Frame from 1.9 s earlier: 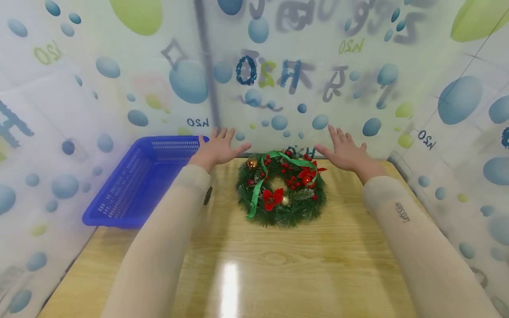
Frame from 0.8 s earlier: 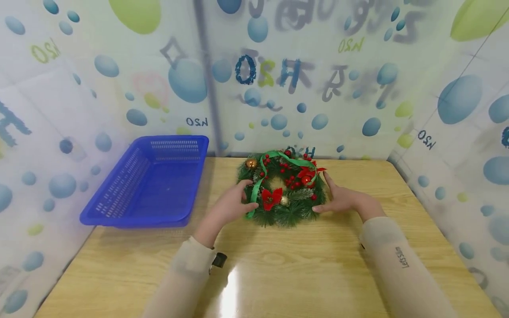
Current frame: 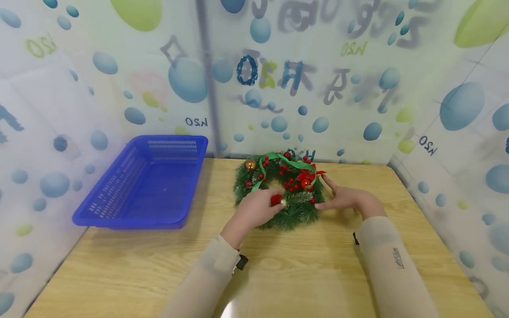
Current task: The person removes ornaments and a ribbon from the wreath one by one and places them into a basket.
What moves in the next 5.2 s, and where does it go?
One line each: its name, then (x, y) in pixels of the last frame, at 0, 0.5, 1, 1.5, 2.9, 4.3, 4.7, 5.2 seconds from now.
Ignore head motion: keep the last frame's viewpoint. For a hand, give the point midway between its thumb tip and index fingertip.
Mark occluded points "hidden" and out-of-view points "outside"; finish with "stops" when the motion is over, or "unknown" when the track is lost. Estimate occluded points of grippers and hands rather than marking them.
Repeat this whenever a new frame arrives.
pale gold ball ornament: (284, 202) (283, 203) (283, 202) (282, 198) (259, 172) hidden (159, 158) (157, 163)
left hand: (281, 200) (281, 202) (281, 202) (280, 199) (256, 173) unknown

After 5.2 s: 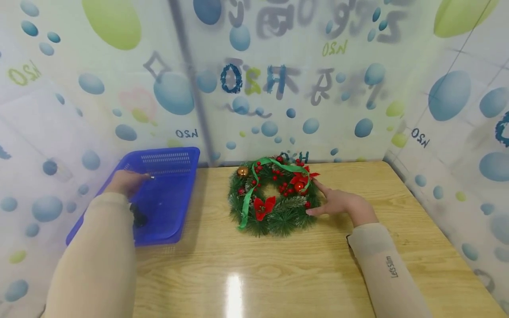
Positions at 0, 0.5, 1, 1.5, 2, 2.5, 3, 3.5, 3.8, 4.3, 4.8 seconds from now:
pale gold ball ornament: (148, 177) (142, 185) (137, 195) stops
small red ball ornament: (241, 191) (241, 191) (241, 191) (241, 191) (242, 191) (241, 191) (241, 191) (241, 191) (241, 191) (244, 188) (241, 178)
left hand: (142, 180) (162, 152) (222, 142) (238, 183) (240, 190) (240, 191) (241, 192) (232, 189) (237, 191) (241, 190) (238, 178)

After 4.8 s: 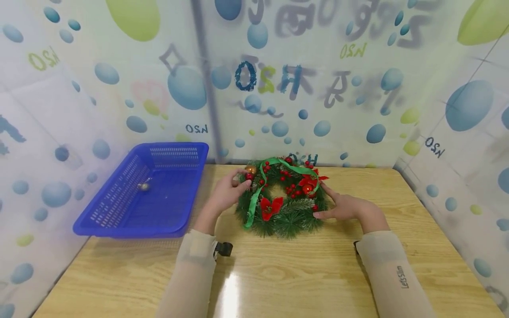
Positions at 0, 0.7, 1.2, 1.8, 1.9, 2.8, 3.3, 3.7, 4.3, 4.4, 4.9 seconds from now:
small red ball ornament: (250, 177) (219, 114) (181, 122) (163, 154) (164, 155) (167, 163) (162, 167) (160, 170) (175, 184) stops
left hand: (246, 176) (215, 117) (177, 123) (160, 155) (160, 157) (162, 165) (157, 169) (156, 172) (156, 162) (159, 156) (198, 125)

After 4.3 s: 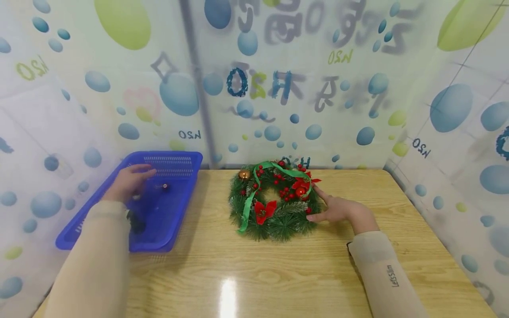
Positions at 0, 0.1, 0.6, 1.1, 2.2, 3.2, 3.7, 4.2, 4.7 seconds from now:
shiny copper-gold ball ornament: (244, 175) (244, 175) (244, 175) (244, 175) (244, 174) (244, 176) (243, 171) (242, 164) (235, 153)
left hand: (149, 168) (152, 162) (191, 130) (231, 141) (242, 172) (242, 177) (242, 171) (239, 164) (231, 151)

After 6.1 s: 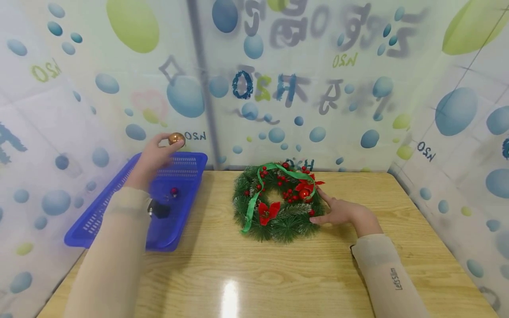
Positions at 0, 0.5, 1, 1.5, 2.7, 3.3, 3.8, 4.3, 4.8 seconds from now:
shiny copper-gold ball ornament: (177, 140) (163, 148) (160, 161) (157, 175) (165, 182) stops
left hand: (174, 138) (163, 149) (158, 161) (155, 177) (154, 165) (174, 137) (217, 128) (267, 140) (287, 154)

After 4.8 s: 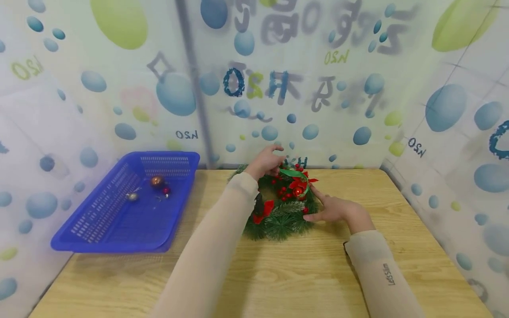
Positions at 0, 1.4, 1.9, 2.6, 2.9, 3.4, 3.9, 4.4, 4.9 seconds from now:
dark red ball ornament: hidden (280, 160) (282, 148) (273, 134) (259, 131) (235, 131) (183, 138) (135, 158) (122, 171)
green ribbon: (288, 173) (288, 173) (289, 172) (283, 163) (270, 153) (276, 190) stops
left hand: (280, 152) (279, 158) (282, 146) (273, 130) (259, 127) (236, 126) (182, 134) (136, 154) (123, 168)

